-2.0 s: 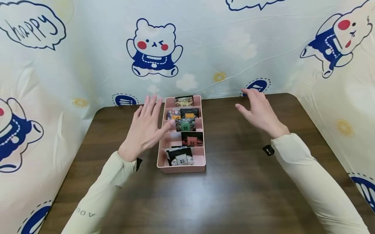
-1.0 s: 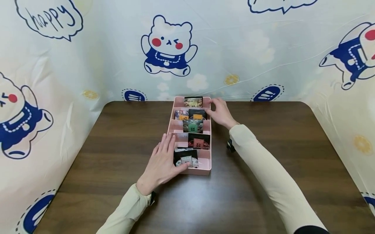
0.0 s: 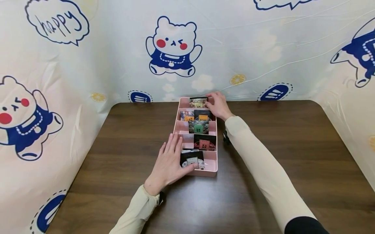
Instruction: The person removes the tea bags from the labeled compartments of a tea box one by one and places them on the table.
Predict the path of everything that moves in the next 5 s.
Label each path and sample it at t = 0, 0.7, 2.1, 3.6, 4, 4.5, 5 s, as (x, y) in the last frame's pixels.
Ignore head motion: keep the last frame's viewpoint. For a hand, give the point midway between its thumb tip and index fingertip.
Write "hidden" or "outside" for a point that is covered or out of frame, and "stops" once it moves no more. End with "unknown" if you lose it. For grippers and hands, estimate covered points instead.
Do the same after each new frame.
tea bag with pale yellow label: (198, 103) (199, 104) (208, 97) (232, 116) (230, 119) stops
right hand: (200, 99) (201, 103) (210, 91) (235, 108) (233, 111) (232, 111) (217, 98)

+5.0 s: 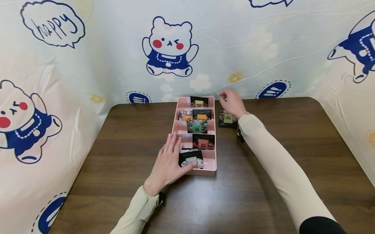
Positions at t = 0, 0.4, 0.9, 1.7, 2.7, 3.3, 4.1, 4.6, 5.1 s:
tea bag with pale yellow label: (199, 102) (199, 102) (198, 103) (203, 95) (251, 107) (259, 118) (259, 120) stops
right hand: (215, 97) (202, 98) (201, 100) (206, 89) (255, 98) (262, 111) (263, 111) (232, 100) (198, 120)

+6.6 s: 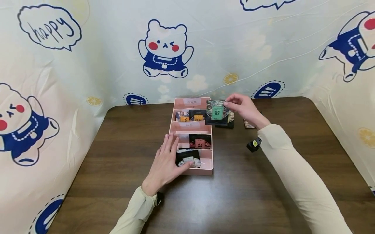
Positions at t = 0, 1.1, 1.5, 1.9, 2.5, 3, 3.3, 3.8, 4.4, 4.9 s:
tea bag with green label: (217, 113) (226, 142) (226, 143) stops
right hand: (219, 103) (228, 134) (228, 135) (226, 129) (199, 114) (195, 114) (196, 111) (194, 116) (195, 116) (199, 110)

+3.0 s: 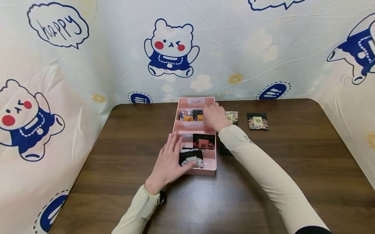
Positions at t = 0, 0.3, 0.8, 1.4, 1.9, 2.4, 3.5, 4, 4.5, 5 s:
tea bag with orange label: (199, 116) (198, 115) (199, 116) (200, 116) (203, 114) (207, 108) (232, 118) (252, 133) (262, 143) (265, 145)
right hand: (199, 114) (200, 110) (198, 116) (199, 116) (203, 110) (208, 103) (233, 112) (252, 126) (263, 137) (265, 139)

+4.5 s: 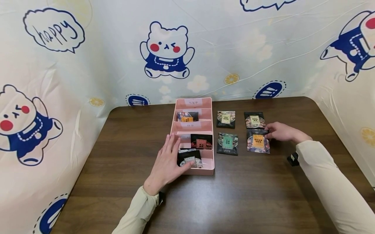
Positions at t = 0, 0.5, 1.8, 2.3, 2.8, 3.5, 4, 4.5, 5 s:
tea bag with orange label: (187, 117) (187, 117) (187, 117) (184, 117) (184, 117) (189, 116) (200, 104) (221, 98) (248, 99)
right hand: (260, 136) (261, 137) (200, 110) (188, 117) (188, 115) (190, 111) (203, 97) (226, 96) (254, 99)

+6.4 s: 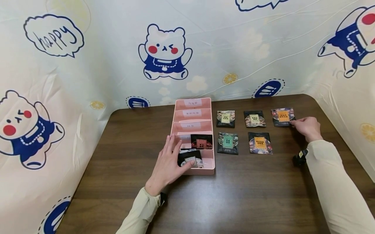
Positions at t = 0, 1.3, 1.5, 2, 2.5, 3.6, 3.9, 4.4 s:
right hand: (289, 123) (269, 109) (242, 114) (203, 134) (204, 137) (200, 146) (199, 146) (201, 137)

